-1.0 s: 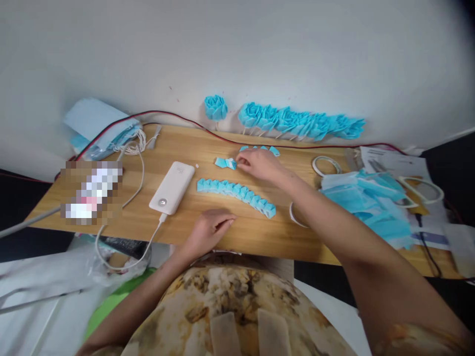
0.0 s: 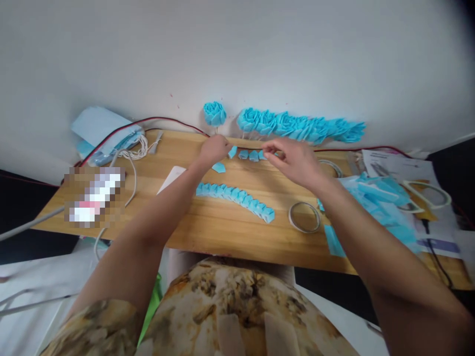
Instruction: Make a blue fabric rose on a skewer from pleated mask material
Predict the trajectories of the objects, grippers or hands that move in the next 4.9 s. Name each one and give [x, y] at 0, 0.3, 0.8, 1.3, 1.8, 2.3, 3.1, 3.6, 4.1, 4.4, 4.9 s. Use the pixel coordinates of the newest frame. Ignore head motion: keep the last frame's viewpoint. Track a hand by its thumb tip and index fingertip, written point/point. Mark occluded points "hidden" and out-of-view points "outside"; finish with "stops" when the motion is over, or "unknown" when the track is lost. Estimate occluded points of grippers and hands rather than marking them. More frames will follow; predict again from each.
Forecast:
folded blue fabric petal: [219, 168] [219, 168] [219, 168] [219, 168] [213, 160] [222, 148] [220, 149] [226, 151] stops
left hand: [229, 146]/[227, 155] [230, 145]/[224, 147] [227, 152]/[222, 154] [222, 156]/[222, 156] [209, 161]/[210, 161] [224, 149]/[226, 148] [215, 152]/[220, 147] [229, 156]/[233, 150] [235, 156]/[235, 152] [245, 159]/[243, 155] [255, 159]/[255, 154]
right hand: [265, 154]/[259, 151] [293, 177]/[284, 175] [255, 163]/[246, 156] [256, 159]/[247, 160] [307, 214]/[295, 206] [305, 238]/[298, 232] [302, 235]/[297, 229] stops

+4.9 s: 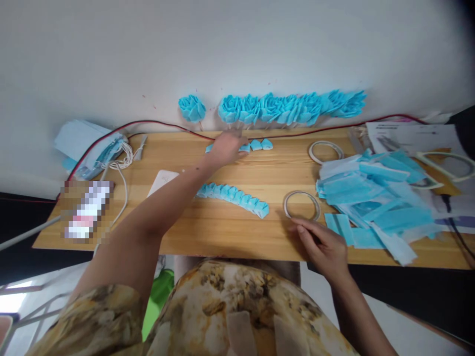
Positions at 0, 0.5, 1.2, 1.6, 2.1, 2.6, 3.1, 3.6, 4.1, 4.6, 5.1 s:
folded blue fabric petal: [209, 148] [209, 148] [211, 148] [212, 148] [214, 145] [219, 147] [213, 146] stops
strip of overlapping blue petals: [230, 195] [230, 195] [230, 195] [230, 195] [230, 195] [230, 195] [230, 195] [230, 195] [215, 193] [200, 193] [200, 193]
thin tape ring: [301, 207] [301, 207] [301, 207] [301, 207] [301, 207] [301, 207] [301, 205] [277, 169] stops
white power bank: [160, 186] [160, 186] [160, 186] [160, 186] [160, 186] [160, 186] [160, 186] [160, 186] [158, 195] [167, 190] [140, 212]
left hand: [244, 151]/[245, 145] [255, 150]/[253, 144] [235, 151]/[236, 147] [205, 150]/[205, 149] [215, 148]/[216, 142] [221, 151]/[223, 145] [227, 179]/[230, 167] [217, 234]/[220, 238] [165, 211]/[172, 208] [171, 199]/[169, 176] [148, 220]/[144, 196]
right hand: [298, 227]/[290, 221] [298, 227]/[290, 221] [298, 227]/[291, 221] [297, 226]/[290, 221] [296, 226]/[290, 220] [299, 226]/[291, 221] [298, 223]/[292, 214] [279, 180]/[276, 182] [217, 202]/[208, 182] [192, 171]/[186, 171] [180, 167]/[181, 169]

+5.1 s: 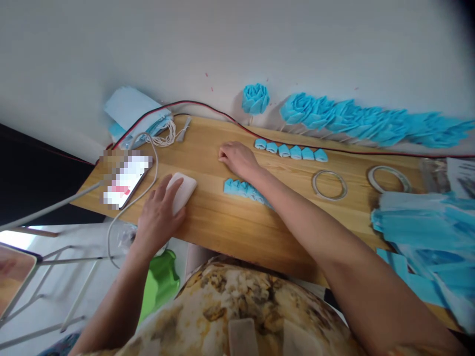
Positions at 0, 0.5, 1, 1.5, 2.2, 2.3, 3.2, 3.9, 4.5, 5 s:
strip of overlapping blue petals: [256, 194] [256, 194] [272, 204] [281, 200] [281, 196] [281, 196] [277, 194] stops
white power bank: [176, 196] [173, 203] [163, 207] stops
tiny white scrap: [218, 157] [212, 150] [206, 144] stops
blue and white mask fabric piece: hidden hidden hidden hidden outside outside outside outside outside [331, 222]
left hand: [182, 206]/[183, 180] [179, 212]/[180, 188] [244, 209]/[256, 195] [276, 201]/[287, 188] [288, 205]/[296, 193] [289, 205]/[296, 193] [352, 218]/[365, 213] [448, 240]/[417, 224] [427, 243]/[455, 234] [267, 195]/[276, 175]

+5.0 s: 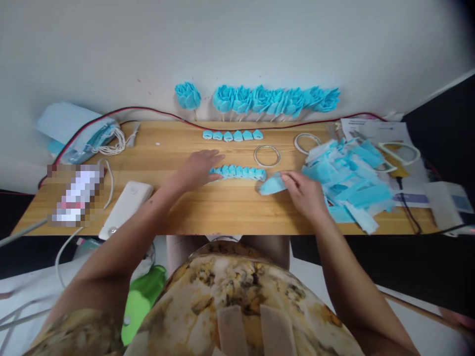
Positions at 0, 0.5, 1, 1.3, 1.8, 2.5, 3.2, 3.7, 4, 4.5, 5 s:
strip of overlapping blue petals: [227, 172] [227, 172] [227, 172] [227, 172] [227, 172] [226, 171] [213, 160] [209, 157] [202, 156] stops
thin tape ring: [266, 155] [266, 155] [266, 155] [266, 155] [266, 155] [266, 155] [266, 155] [273, 165] [273, 164] stops
blue and white mask fabric piece: [272, 184] [266, 182] [266, 182] [266, 182] [266, 182] [264, 184] [290, 159] [282, 162] [258, 157] [242, 163] [240, 162]
left hand: [220, 176]/[224, 157] [209, 147]/[212, 138] [225, 141]/[223, 133] [225, 140]/[222, 132] [228, 138]/[229, 134] [216, 173]/[221, 163] [203, 164]/[209, 156] [224, 163]/[230, 153] [247, 156]/[250, 157] [240, 154]/[235, 161] [241, 154]/[235, 163]
right hand: [285, 173]/[280, 173] [269, 139]/[261, 132] [247, 142]/[243, 133] [245, 140]/[242, 133] [239, 140]/[235, 135] [268, 190]/[259, 177] [288, 157]/[288, 157] [279, 164]/[281, 162] [258, 154]/[255, 153] [244, 154]/[239, 147] [243, 159]/[243, 163]

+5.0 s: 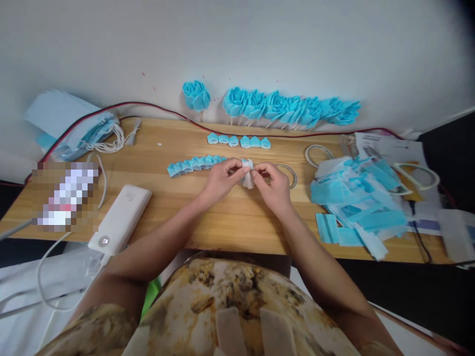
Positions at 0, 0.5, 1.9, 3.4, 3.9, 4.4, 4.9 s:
blue and white mask fabric piece: [248, 173] [247, 168] [242, 159] [241, 166] [243, 162] [247, 157] [251, 155]
left hand: [250, 166]/[243, 175] [249, 163]/[244, 165] [235, 151]/[231, 159] [234, 148]/[229, 159] [227, 141]/[227, 151] [247, 161]/[239, 167] [235, 155]/[232, 161]
right hand: [251, 171]/[251, 174] [254, 165]/[253, 169] [251, 154]/[248, 151] [253, 154]/[251, 160] [256, 150]/[254, 159] [259, 147]/[256, 156] [264, 145]/[260, 152]

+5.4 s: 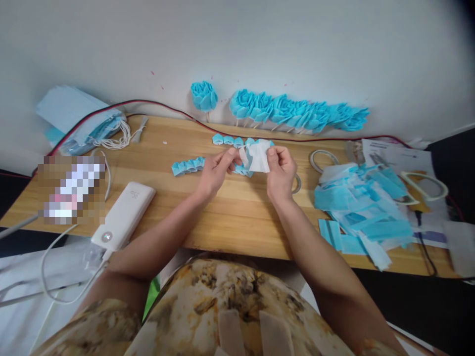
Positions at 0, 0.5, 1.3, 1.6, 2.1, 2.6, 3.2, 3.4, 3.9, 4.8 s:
blue and white mask fabric piece: [257, 156] [249, 163] [257, 157] [253, 160] [263, 153] [260, 153] [259, 153] [258, 154] [244, 157] [243, 166]
narrow white fabric strip: [243, 157] [240, 158] [236, 159] [236, 149] [217, 144] [182, 144] [145, 145] stops
left hand: [237, 147]/[240, 165] [246, 158]/[241, 164] [231, 145]/[233, 148] [242, 149]/[241, 145] [225, 140]/[221, 150] [168, 126]/[160, 118] [226, 141]/[225, 140] [250, 161]/[248, 168] [244, 164]/[241, 169] [241, 161]/[237, 166]
right hand: [271, 148]/[265, 155] [259, 154]/[256, 159] [268, 147]/[263, 154] [264, 149]/[260, 155] [277, 144]/[271, 151] [272, 145]/[268, 153] [273, 144]/[267, 153] [271, 146]/[265, 151] [251, 157]/[253, 149] [250, 159]/[252, 163]

